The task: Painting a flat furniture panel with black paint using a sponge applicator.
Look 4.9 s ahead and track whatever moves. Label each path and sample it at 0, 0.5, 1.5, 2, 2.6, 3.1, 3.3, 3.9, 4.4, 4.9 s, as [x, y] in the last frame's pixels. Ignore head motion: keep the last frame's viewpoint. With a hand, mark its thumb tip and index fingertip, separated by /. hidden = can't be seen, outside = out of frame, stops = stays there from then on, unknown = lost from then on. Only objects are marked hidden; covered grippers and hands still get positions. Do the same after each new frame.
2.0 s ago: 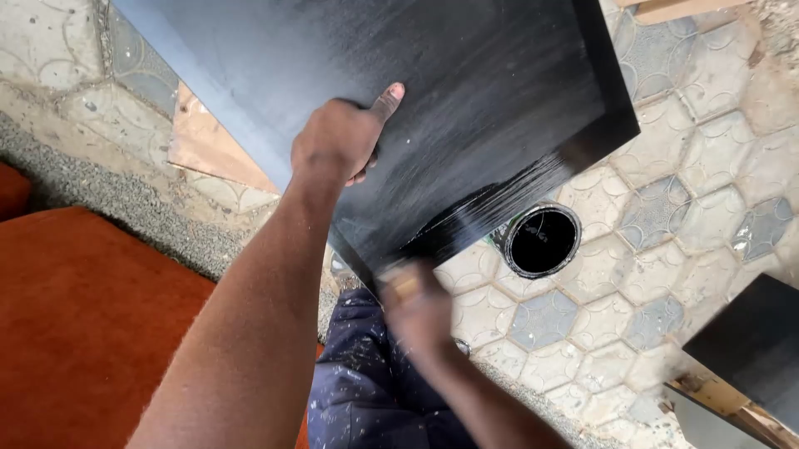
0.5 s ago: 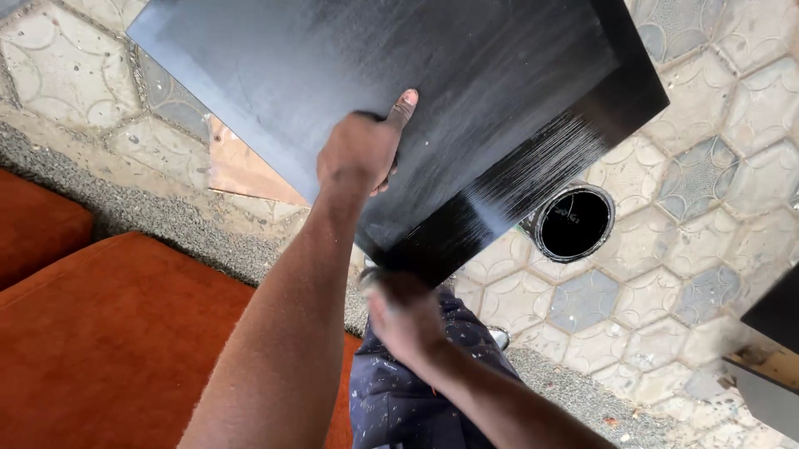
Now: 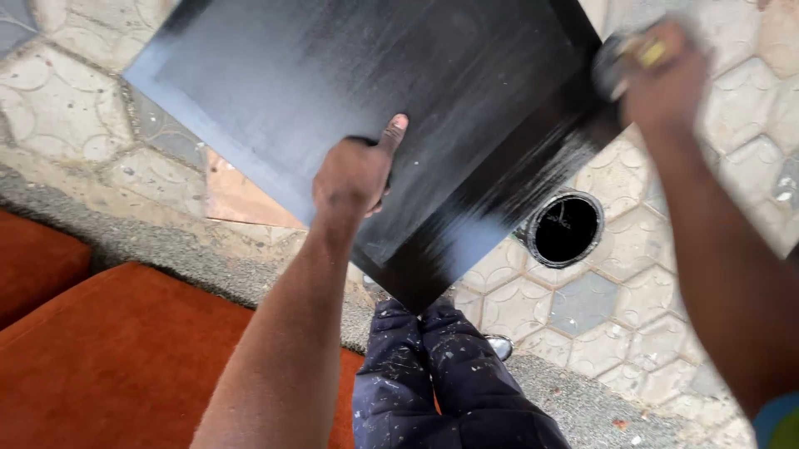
round paint applicator with yellow handle: [628, 61] [481, 176] [565, 268] [550, 214] [546, 212] [550, 238] [545, 244] [547, 245] [555, 247] [569, 245]
left hand: [398, 116]/[387, 180] [399, 110]/[387, 176] [421, 187]/[395, 228] [540, 330]/[535, 331] [511, 306]/[508, 314] [524, 278]/[518, 270] [529, 263]/[517, 252] [524, 264]/[512, 246] [524, 261]/[513, 243] [534, 270]/[530, 261]
right hand: [611, 56]/[626, 53] [474, 171]/[486, 174] [560, 267]/[560, 263] [544, 217]/[545, 212] [541, 217]/[540, 217] [551, 231]/[553, 230] [545, 237]/[543, 234] [545, 232]/[543, 235] [546, 236]/[549, 243] [554, 227]/[552, 232]

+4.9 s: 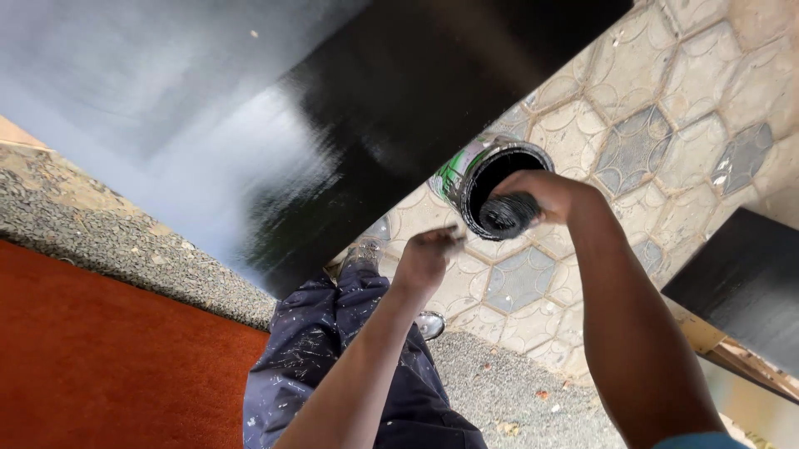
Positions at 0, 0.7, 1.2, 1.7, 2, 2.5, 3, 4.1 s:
round paint applicator with yellow handle: [508, 213] [342, 26] [369, 20] outside [136, 232] outside outside [261, 31]
left hand: [462, 242]/[459, 230] outside outside outside outside outside outside outside
right hand: [493, 190]/[490, 197] [334, 14]/[358, 7] [344, 39]/[366, 33] outside [152, 235]/[125, 224] outside outside [242, 28]/[252, 32]

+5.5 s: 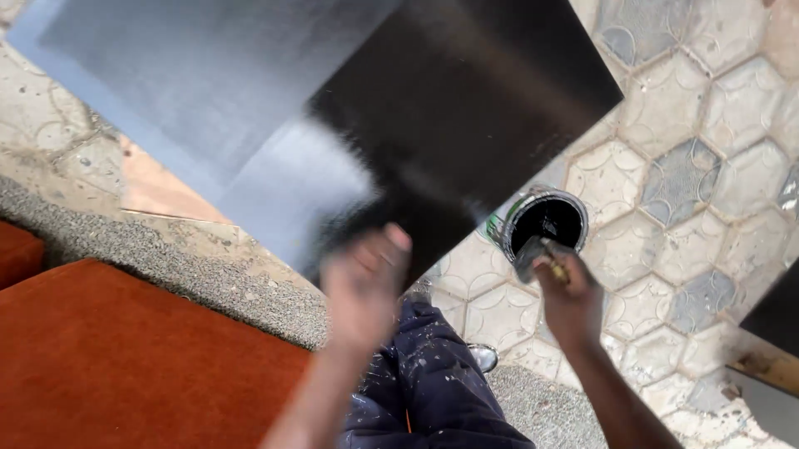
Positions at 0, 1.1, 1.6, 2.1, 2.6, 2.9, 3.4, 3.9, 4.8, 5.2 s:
round paint applicator with yellow handle: [539, 259] [524, 215] [530, 247] [528, 259] [528, 253] [567, 258] [371, 77] [331, 75] [231, 183] outside
left hand: [394, 233]/[393, 271] [505, 340]/[492, 330] [508, 302]/[506, 301] [482, 250]/[489, 258] [485, 249]/[489, 257] [508, 311]/[512, 310] [178, 156]/[181, 196] [139, 113]/[138, 173] [161, 134]/[138, 161] [151, 134]/[133, 162]
right hand: [536, 267]/[540, 258] [523, 223]/[522, 213] [534, 240]/[538, 236] [524, 243]/[517, 243] [523, 239]/[520, 246] [569, 238]/[548, 233] [372, 68]/[384, 62] [332, 82]/[355, 69] [237, 162]/[242, 159] outside

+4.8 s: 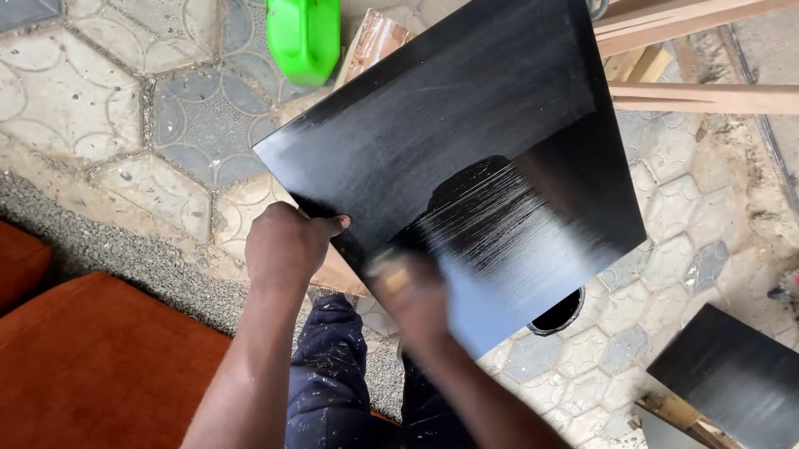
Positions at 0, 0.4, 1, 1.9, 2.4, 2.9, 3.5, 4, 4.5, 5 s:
round paint applicator with yellow handle: [390, 273] [638, 109] [453, 218] [635, 73] [419, 200] [316, 254] [629, 143] [662, 203] [546, 308] [525, 286]
left hand: [339, 228]/[314, 246] [337, 230]/[311, 247] [343, 226]/[315, 230] [339, 227]/[309, 228] [314, 213]/[288, 248] [299, 184]/[270, 226] [428, 261]/[397, 242] [539, 343]/[533, 345] [565, 384]/[548, 361] [547, 374]/[526, 351]
right hand: [398, 258]/[399, 254] [614, 115]/[629, 102] [453, 221]/[472, 213] [603, 78]/[618, 73] [430, 201]/[436, 209] [326, 255]/[327, 247] [634, 138]/[636, 124] [670, 208]/[676, 195] [548, 307]/[544, 304] [521, 286]/[520, 285]

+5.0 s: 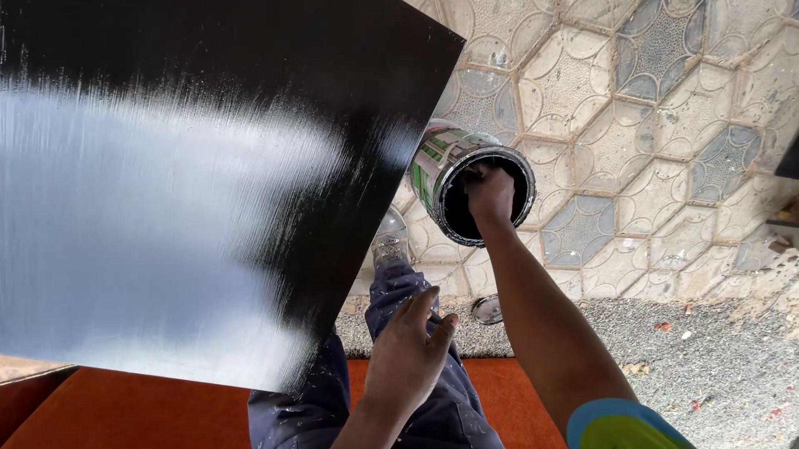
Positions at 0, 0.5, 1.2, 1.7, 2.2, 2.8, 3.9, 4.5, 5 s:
round paint applicator with yellow handle: [474, 176] [478, 181] [475, 218] [470, 217] [515, 221] outside outside outside outside
left hand: [455, 318]/[436, 288] [448, 318]/[431, 290] [430, 235]/[436, 227] [419, 223]/[430, 218] [416, 339]/[429, 326] outside outside outside outside
right hand: [468, 178]/[470, 178] [470, 190]/[470, 179] [471, 204]/[474, 205] [463, 207]/[474, 212] [493, 188]/[480, 198] outside outside outside outside

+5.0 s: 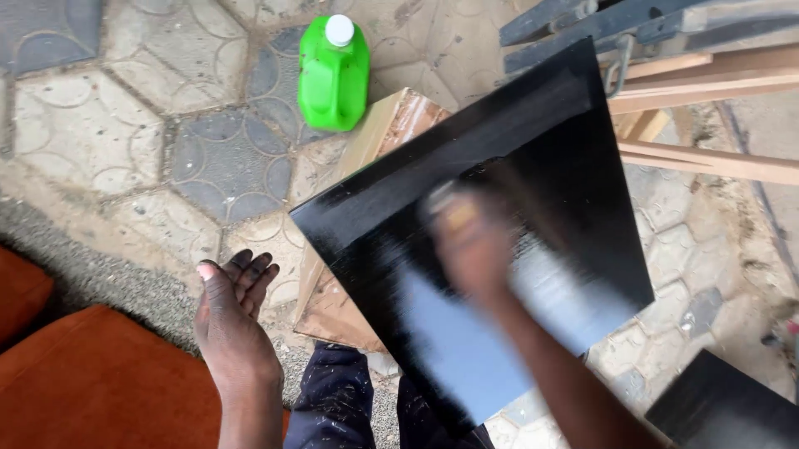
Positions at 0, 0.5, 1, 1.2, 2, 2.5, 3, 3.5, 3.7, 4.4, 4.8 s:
round paint applicator with yellow handle: [449, 210] [308, 274] [543, 123] [288, 243] [627, 26] [405, 159] [505, 75] [269, 231] [399, 239] [543, 426] [554, 366]
left hand: [200, 269]/[251, 253] [167, 282]/[217, 241] [161, 260]/[215, 221] [191, 222]/[233, 181] [261, 220]/[275, 184] [153, 295]/[194, 246] [106, 370]/[157, 298] [139, 420]/[183, 343] [246, 378]/[255, 349] outside/[523, 428] outside/[549, 421]
right hand: [453, 205]/[458, 214] [330, 274]/[323, 260] [525, 131]/[535, 127] [310, 244]/[301, 238] [619, 28]/[623, 18] [398, 162]/[405, 158] [493, 67]/[505, 59] [266, 232]/[268, 229] [405, 233]/[399, 219] [563, 418]/[543, 396] [554, 370]/[553, 366]

